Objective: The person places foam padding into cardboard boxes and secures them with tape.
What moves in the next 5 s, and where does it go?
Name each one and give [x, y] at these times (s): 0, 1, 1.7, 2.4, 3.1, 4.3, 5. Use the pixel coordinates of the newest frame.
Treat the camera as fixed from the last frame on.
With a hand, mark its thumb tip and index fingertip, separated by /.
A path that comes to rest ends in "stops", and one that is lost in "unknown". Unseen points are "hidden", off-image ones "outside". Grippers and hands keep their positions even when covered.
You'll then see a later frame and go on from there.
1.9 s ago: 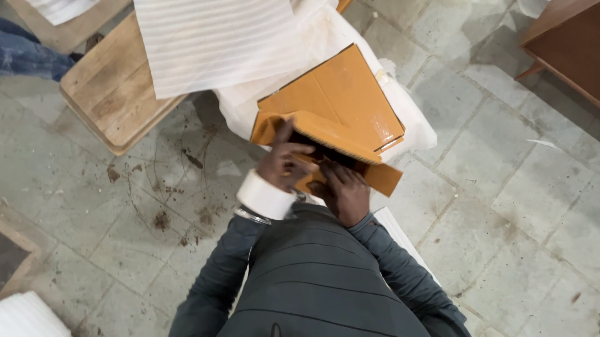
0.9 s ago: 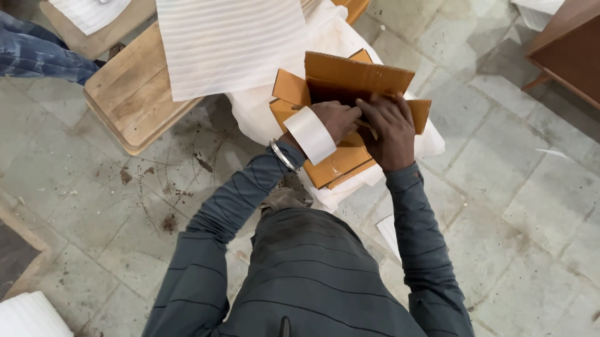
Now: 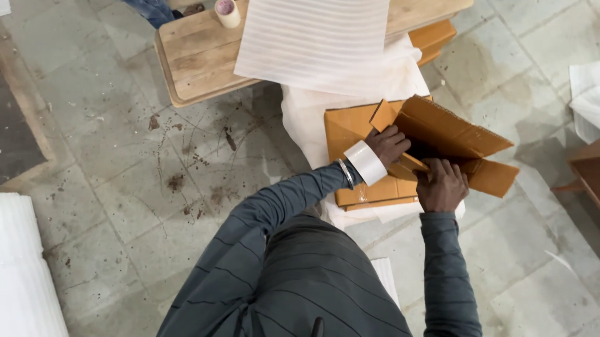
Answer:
narrow open cardboard box: [441, 150] [312, 84] [200, 169] [210, 139] [406, 106] [416, 148] [413, 154]
small folded white foam pad: hidden [192, 27] [224, 53] [249, 56] [553, 115] [401, 135] [407, 144]
left hand: [396, 159]/[407, 144] [296, 121]/[290, 113] [210, 180]/[201, 179] [216, 160]/[208, 154] [364, 128]/[371, 113] [377, 167]/[383, 154] [373, 175]/[382, 167]
right hand: [417, 169]/[425, 161] [348, 83]/[351, 67] [242, 65]/[233, 51] [260, 67]/[263, 57] [533, 167]/[554, 156] [408, 160]/[407, 133] [427, 172]/[430, 157]

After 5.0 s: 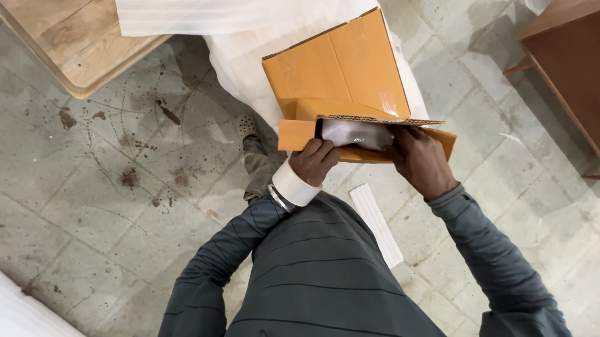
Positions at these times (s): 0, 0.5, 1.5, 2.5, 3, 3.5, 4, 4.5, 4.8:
narrow open cardboard box: [366, 131] [365, 136] [365, 136] [363, 129] [365, 139] [364, 142] [363, 144] [370, 139] [364, 138]
right hand: [384, 145]/[385, 128] [374, 155]/[362, 140] [388, 164]/[382, 154] [332, 131]/[333, 122] [362, 173]/[372, 161] [364, 166]/[366, 156] [364, 167]/[366, 158] [347, 131]/[348, 119] [343, 130]/[344, 120]

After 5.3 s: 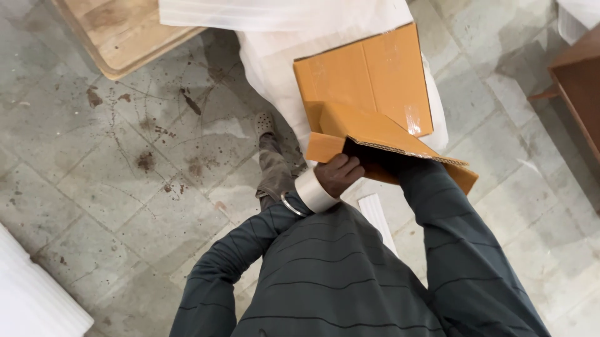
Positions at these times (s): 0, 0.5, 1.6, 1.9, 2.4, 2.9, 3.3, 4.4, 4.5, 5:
narrow open cardboard box: [386, 150] [375, 156] [403, 131] [404, 122] stops
left hand: [350, 181]/[360, 169] [340, 173]/[347, 167] [356, 152]/[366, 137] [361, 152]/[370, 133] [362, 153]/[374, 129] stops
right hand: [377, 168]/[378, 158] [349, 144]/[347, 133] [386, 167]/[384, 138] [385, 155]/[392, 133] stops

